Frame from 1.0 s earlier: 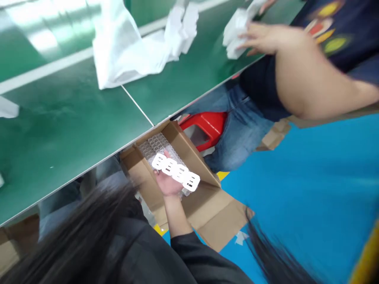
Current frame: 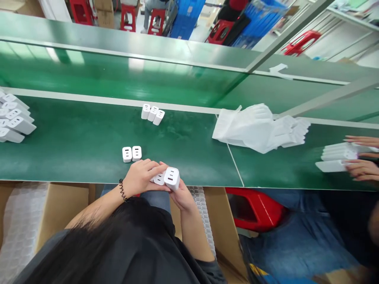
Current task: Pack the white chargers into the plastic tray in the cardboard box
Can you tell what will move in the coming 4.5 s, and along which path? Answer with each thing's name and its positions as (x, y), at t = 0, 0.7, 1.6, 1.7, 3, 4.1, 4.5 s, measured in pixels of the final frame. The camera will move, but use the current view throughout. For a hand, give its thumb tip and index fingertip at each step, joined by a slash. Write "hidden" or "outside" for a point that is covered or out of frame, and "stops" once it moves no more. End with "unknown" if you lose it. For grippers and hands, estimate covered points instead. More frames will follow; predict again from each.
white charger shell: (159, 179) (148, 169) (147, 167) (148, 167) (147, 167) (146, 164) (144, 163)
white charger shell: (159, 178) (157, 167) stops
white charger shell: (172, 177) (176, 164) (168, 159) (170, 160) (168, 165) (168, 165) (168, 169)
left hand: (171, 191)/(167, 168) (161, 177)/(158, 154) (147, 174)/(145, 152) (147, 174)/(145, 153) (148, 173)/(148, 149) (143, 167)/(155, 152) (148, 168)/(151, 153)
right hand: (164, 180)/(160, 167) (176, 172)/(179, 156) (165, 163)/(166, 153) (167, 164)/(170, 154) (164, 171)/(170, 158) (165, 171)/(169, 159) (163, 175)/(164, 163)

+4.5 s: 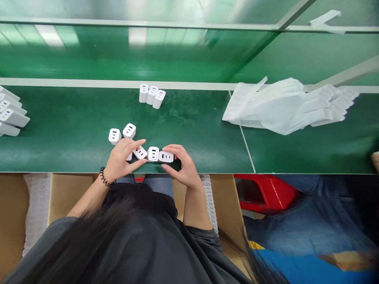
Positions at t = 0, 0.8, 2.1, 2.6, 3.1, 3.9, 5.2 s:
white charger shell: (129, 156) (129, 154) (133, 155) (133, 153) (132, 155) (135, 99) (136, 96)
left hand: (145, 157)/(146, 141) (140, 166)/(137, 134) (136, 164)/(144, 135) (136, 164)/(141, 132) (131, 162)/(131, 136) (135, 109)/(137, 82) (150, 162)/(153, 142)
right hand: (162, 163)/(162, 151) (158, 164)/(158, 139) (158, 164)/(158, 143) (157, 164)/(158, 143) (157, 164)/(158, 144) (157, 163)/(157, 145) (155, 164)/(156, 149)

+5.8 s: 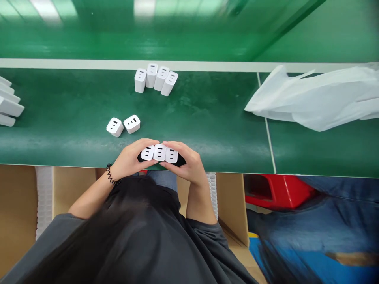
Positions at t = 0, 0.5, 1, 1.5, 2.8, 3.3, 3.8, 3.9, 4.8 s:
white charger shell: (147, 153) (147, 153) (147, 152) (147, 152) (147, 157) (149, 159) (152, 162) (151, 162) (151, 156)
white charger shell: (160, 152) (160, 152) (159, 153) (159, 152) (157, 155) (154, 153) (156, 152) (155, 152) (155, 146)
white charger shell: (172, 155) (172, 154) (171, 154) (171, 155) (168, 156) (165, 152) (161, 142) (161, 142) (158, 136)
white charger shell: (115, 127) (115, 127) (115, 127) (115, 127) (115, 127) (115, 127) (115, 127) (115, 127) (110, 119)
left hand: (156, 159)/(159, 145) (157, 161)/(159, 145) (155, 159)/(159, 145) (155, 160)/(159, 141) (164, 168)/(166, 141) (170, 163)/(166, 144) (152, 135)/(160, 137) (152, 136)/(160, 137) (111, 126)/(108, 108)
right hand: (161, 163)/(163, 144) (162, 162)/(165, 143) (161, 162)/(164, 142) (163, 163)/(165, 142) (168, 164)/(169, 137) (180, 150)/(177, 136) (156, 159)/(161, 150) (157, 159)/(161, 150) (158, 153)/(162, 144)

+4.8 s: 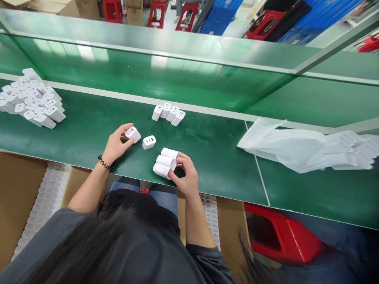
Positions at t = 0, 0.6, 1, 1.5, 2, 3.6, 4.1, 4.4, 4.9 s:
white charger shell: (162, 170) (161, 170) (170, 186) (160, 179) (174, 169) (161, 186) (152, 181) (152, 180) (156, 185)
white charger shell: (166, 162) (166, 163) (168, 173) (159, 166) (174, 158) (175, 177) (167, 178) stops
white charger shell: (170, 154) (170, 155) (169, 161) (159, 155) (174, 148) (190, 172) (182, 174) (181, 173) (177, 167)
white charger shell: (133, 134) (137, 137) (140, 139) (144, 145) (140, 146) (143, 144) stops
left hand: (134, 140)/(134, 126) (155, 146)/(155, 130) (140, 133)/(148, 134) (143, 141)/(145, 136) (136, 143)/(136, 139) (164, 168)/(186, 159) (163, 175)/(183, 163) (163, 173)/(181, 163) (158, 166)/(172, 155)
right hand: (168, 169)/(172, 161) (168, 170)/(172, 162) (169, 178)/(170, 166) (162, 174)/(160, 158) (174, 164)/(174, 153) unknown

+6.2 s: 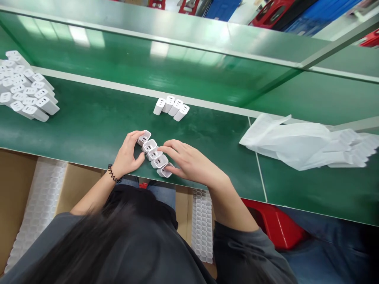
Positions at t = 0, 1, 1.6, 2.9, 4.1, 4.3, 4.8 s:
white charger shell: (155, 154) (154, 153) (156, 145) hidden hidden hidden hidden
white charger shell: (144, 137) (146, 135) (143, 128) hidden hidden hidden hidden
white charger shell: (149, 146) (150, 142) (148, 136) hidden hidden hidden hidden
left hand: (141, 152)/(145, 133) (138, 148)/(142, 130) (124, 156)/(122, 137) (4, 283)/(8, 274) (29, 240)/(31, 241) (46, 239)/(35, 245) (54, 223)/(42, 223)
right hand: (166, 164)/(158, 151) (165, 168)/(142, 143) (158, 158)/(154, 114) (32, 234)/(27, 216) (51, 201)/(53, 186) (51, 202)/(52, 187) (43, 208)/(43, 192)

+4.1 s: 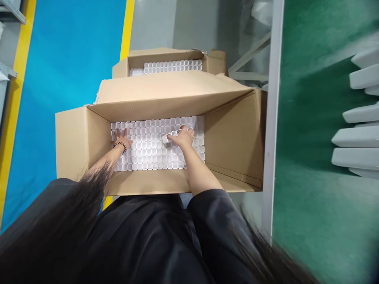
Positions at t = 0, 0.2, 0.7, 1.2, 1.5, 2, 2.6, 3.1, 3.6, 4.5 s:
left hand: (138, 133)/(134, 131) (134, 139)/(128, 129) (146, 140)/(144, 129) (156, 145)/(153, 135) (158, 145)/(155, 133) (164, 141)/(164, 133) (169, 138)/(164, 134) (166, 134)/(161, 129) (127, 123)/(122, 123) (129, 131)/(127, 127)
right hand: (168, 136)/(181, 129) (167, 135)/(179, 128) (163, 133)/(175, 124) (163, 134)/(174, 124) (164, 134)/(177, 125) (171, 130)/(177, 125) (179, 129)/(183, 126) (179, 131)/(183, 129) (178, 131)/(182, 129) (177, 131)/(182, 127)

